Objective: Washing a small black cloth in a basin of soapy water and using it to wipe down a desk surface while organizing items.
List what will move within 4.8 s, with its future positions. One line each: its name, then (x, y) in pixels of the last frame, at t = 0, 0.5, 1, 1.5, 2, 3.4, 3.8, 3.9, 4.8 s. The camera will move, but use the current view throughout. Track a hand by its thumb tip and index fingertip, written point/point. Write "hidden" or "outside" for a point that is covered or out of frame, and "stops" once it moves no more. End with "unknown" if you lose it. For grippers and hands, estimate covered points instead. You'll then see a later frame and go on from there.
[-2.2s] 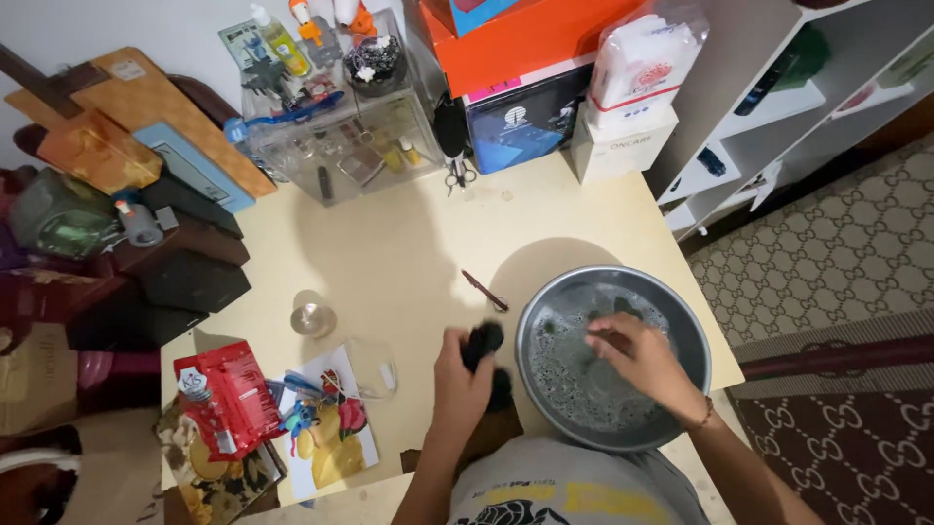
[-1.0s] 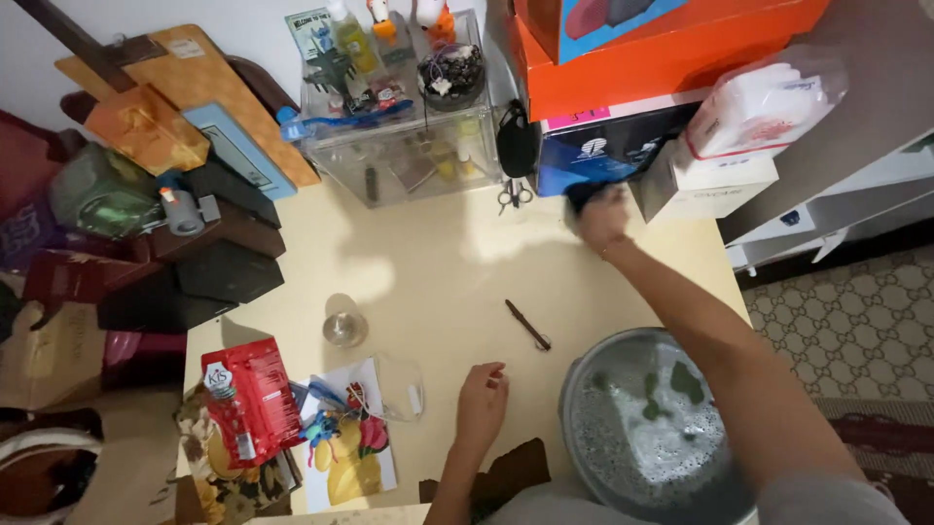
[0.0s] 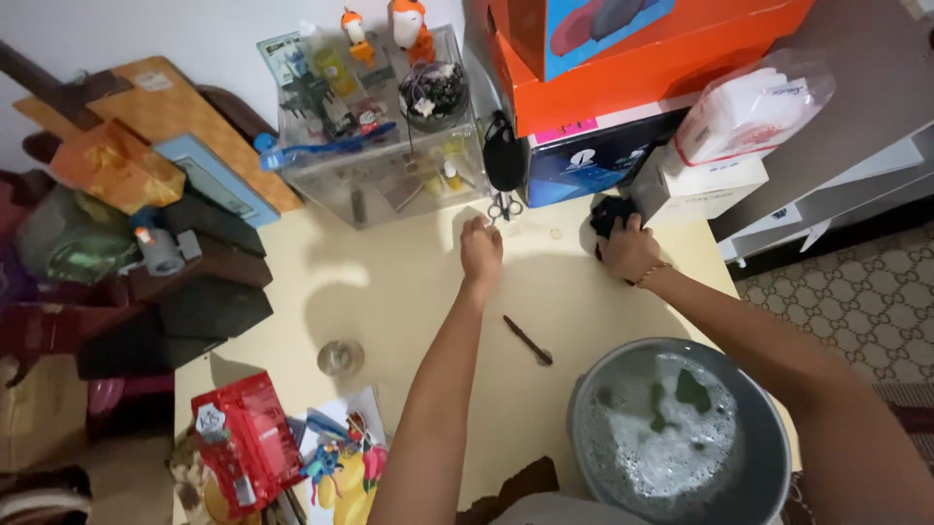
small black cloth: (610, 216) (599, 213) (539, 223) (528, 214) (511, 232) (594, 209) (464, 247) (491, 263) (684, 273)
small scissors: (505, 206) (510, 203) (498, 192) (497, 188) (498, 186) (495, 187) (503, 195) (504, 196) (505, 183)
left hand: (495, 234)/(489, 224) (496, 219)/(495, 210) (499, 196)/(497, 191) (500, 186)/(497, 187) (503, 187)/(499, 185) (502, 190)/(499, 189) (504, 201)/(501, 199) (506, 204)/(500, 201) (518, 310)/(508, 295)
right hand: (599, 243)/(620, 216) (596, 244)/(605, 214) (550, 247)/(541, 226) (511, 221)/(519, 213) (518, 247)/(511, 229) (587, 241)/(594, 223) (498, 258)/(494, 253) (496, 275)/(485, 272) (689, 309)/(686, 280)

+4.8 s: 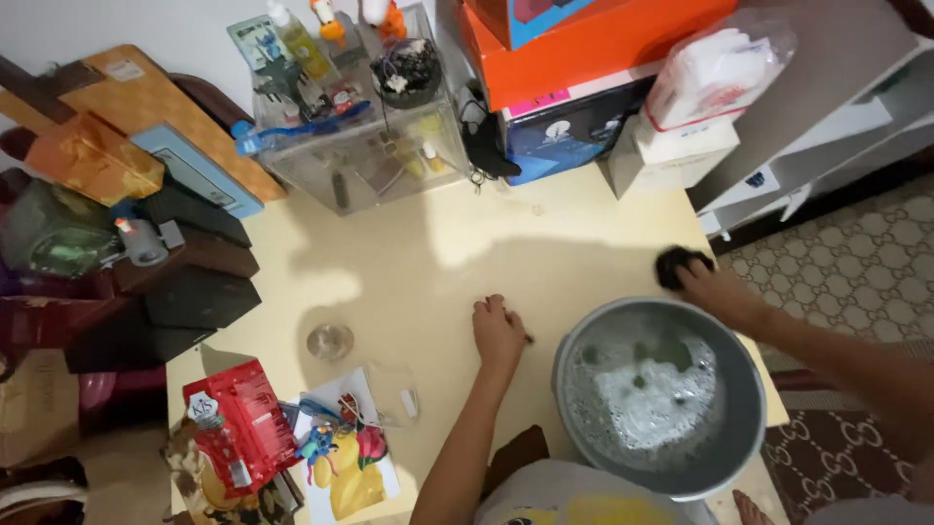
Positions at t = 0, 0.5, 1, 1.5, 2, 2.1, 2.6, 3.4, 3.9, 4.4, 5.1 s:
small black cloth: (679, 265) (707, 250) (707, 257) (710, 254) (705, 252) (702, 255) (702, 249) (705, 290) (706, 291) stops
wristwatch with brown strap: (520, 331) (490, 384) (479, 378) stops
blue and white speaker box: (543, 19) (543, 19) outside (596, 92) (585, 194) stops
black face mask: (487, 150) (487, 150) (487, 150) (487, 150) (487, 150) (487, 150) (487, 150) (487, 150) (468, 164) (405, 5) (484, 137)
left hand: (513, 314)/(502, 299) (482, 358)/(466, 333) (561, 37)/outside (567, 159)/(526, 103) (573, 225)/(560, 186) (571, 222)/(555, 186) (592, 293)/(559, 263) (528, 298)/(515, 273) (452, 217)/(435, 188) (384, 77)/(366, 42) (468, 148)/(463, 119)
right hand: (686, 302)/(681, 273) (700, 277)/(709, 254) (698, 281)/(709, 263) (702, 281)/(710, 258) (696, 275)/(703, 257) (694, 278)/(703, 256) (696, 273)/(705, 251) (699, 306)/(712, 286) (698, 308)/(712, 287) stops

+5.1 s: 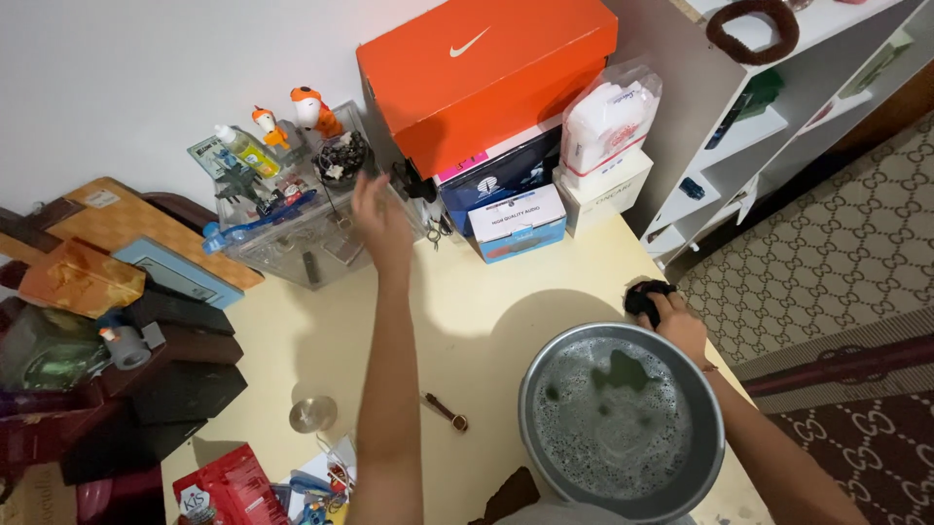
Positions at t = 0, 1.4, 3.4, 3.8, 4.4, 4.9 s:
small black cloth: (647, 299) (512, 370) (432, 356) (622, 294) (619, 351) (638, 401)
round metal basin: (622, 424) (491, 511) hidden (513, 522) outside outside
left hand: (398, 199)/(389, 175) outside unknown
right hand: (641, 316)/(652, 294) (529, 390)/(512, 374) (459, 366)/(443, 353) (620, 322)/(623, 301) (613, 382)/(616, 357) (660, 428)/(653, 403)

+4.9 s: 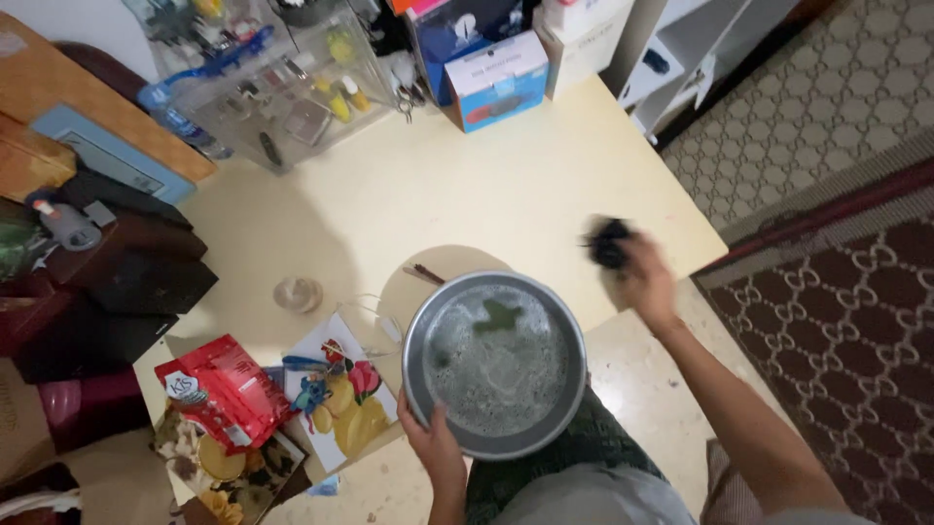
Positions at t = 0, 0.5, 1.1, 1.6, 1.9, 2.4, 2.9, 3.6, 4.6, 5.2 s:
small black cloth: (609, 244) (629, 152) (505, 224) (626, 275) (659, 208) (613, 119) (464, 181) (594, 166) (665, 189) (647, 252)
round metal basin: (495, 365) (484, 361) (493, 356) (481, 355) (481, 355) (491, 361) (490, 364) (487, 358) (486, 354) (479, 347)
left hand: (438, 402)/(406, 386) (427, 404)/(398, 390) (432, 399)/(403, 381) (424, 397)/(397, 380) (424, 396)/(396, 381) (430, 401)/(401, 386) (428, 405)/(401, 387) (426, 400)/(398, 383) (426, 395)/(399, 378) (417, 394)/(409, 384)
right hand: (629, 265)/(623, 243) (612, 174)/(623, 146) (527, 242)/(510, 235) (635, 261)/(621, 269) (660, 205)/(670, 181) (592, 146)/(589, 124) (485, 209)/(466, 202) (621, 187)/(611, 174) (674, 215)/(662, 199) (671, 273)/(663, 261)

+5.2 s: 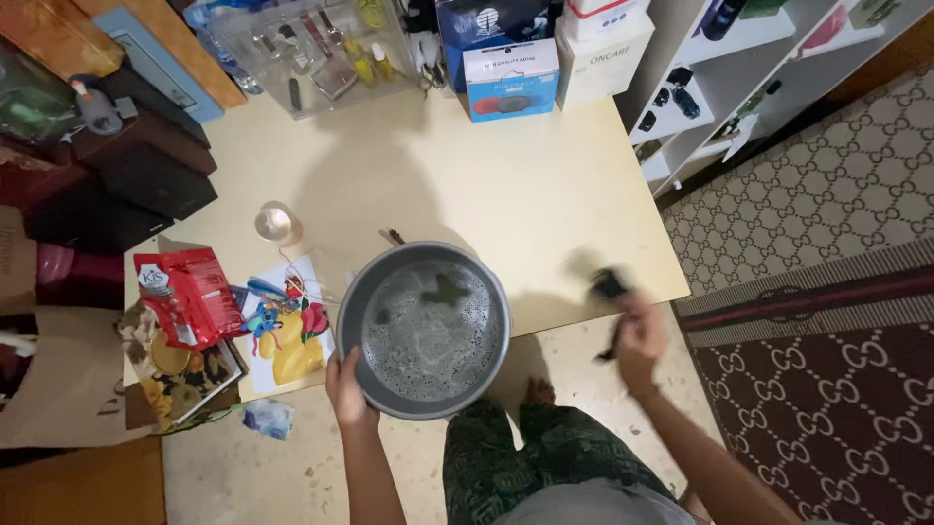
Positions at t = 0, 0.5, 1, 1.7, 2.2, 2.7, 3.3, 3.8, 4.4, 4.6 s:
small black cloth: (609, 290) (644, 160) (499, 275) (651, 274) (557, 266) (476, 258) (454, 155) (346, 150) (422, 303) (406, 302)
round metal basin: (423, 330) (431, 340) (431, 335) (477, 282) (550, 246) stops
wristwatch with brown strap: (395, 236) (395, 236) (395, 236) (395, 236) (395, 236) (389, 260) (332, 247) (260, 274) (255, 213) (277, 216)
left hand: (354, 355)/(352, 344) (419, 405)/(397, 391) (418, 406)/(395, 382) (460, 346)/(450, 325) (515, 304)/(484, 275) (410, 277)/(413, 262) (350, 265)/(347, 265) (285, 288)/(286, 290) (275, 237)/(272, 231) (298, 243)/(295, 236)
right hand: (625, 317)/(621, 303) (612, 178)/(617, 158) (500, 295)/(489, 286) (651, 312)/(642, 300) (493, 380)/(480, 351) (444, 295)/(450, 258) (408, 177)/(417, 148) (332, 167)/(315, 154) (394, 314)/(380, 304) (353, 287)/(351, 274)

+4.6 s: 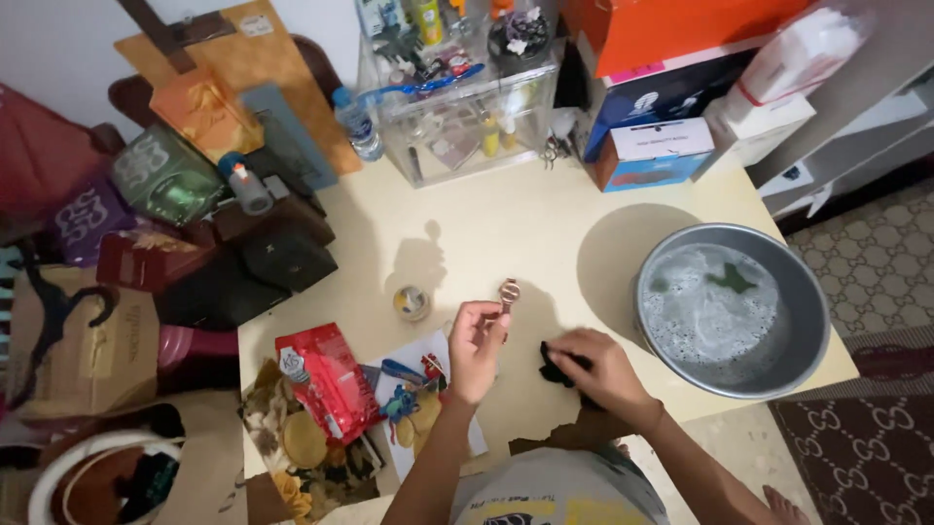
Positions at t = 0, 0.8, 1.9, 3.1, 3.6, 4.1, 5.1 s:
small black cloth: (562, 366) (584, 380) stops
wristwatch with brown strap: (506, 298) (574, 312) (587, 310) (524, 293) (472, 48) (368, 71) (371, 83)
left hand: (506, 320)/(500, 312) (530, 362)/(529, 363) (559, 330)/(554, 323) (502, 301)/(499, 283) (455, 313)/(455, 300) (430, 322)/(432, 312) (458, 331)/(461, 328)
right hand: (558, 364)/(551, 349) (582, 308)/(573, 297) (593, 335)/(585, 289) (536, 296)/(528, 282) (488, 78)/(491, 64) (400, 82)/(393, 70) (452, 162)/(456, 148)

